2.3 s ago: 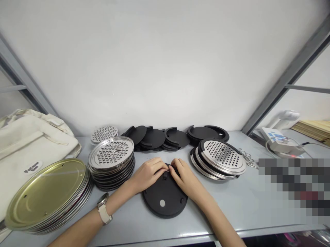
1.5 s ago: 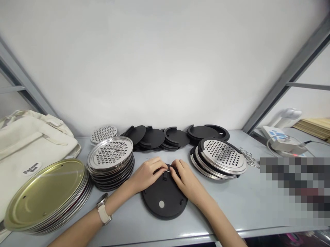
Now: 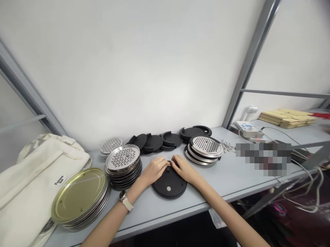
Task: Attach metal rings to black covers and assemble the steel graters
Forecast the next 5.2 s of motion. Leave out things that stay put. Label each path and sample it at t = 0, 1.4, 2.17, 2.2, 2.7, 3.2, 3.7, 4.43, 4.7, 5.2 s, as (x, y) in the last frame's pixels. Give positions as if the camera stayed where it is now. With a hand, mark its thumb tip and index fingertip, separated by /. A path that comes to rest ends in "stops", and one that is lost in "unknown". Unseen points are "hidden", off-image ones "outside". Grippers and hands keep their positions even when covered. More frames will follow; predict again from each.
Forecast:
black round cover: (169, 181) (169, 181) (169, 181) (169, 181) (167, 175) (168, 173) (167, 176) stops
right hand: (172, 161)/(172, 164) (172, 160)/(172, 164) (173, 159)/(173, 163) (173, 159)/(172, 163) (161, 150)/(163, 155) (163, 151)/(166, 157) (161, 153)/(162, 158) (163, 155)/(164, 159) stops

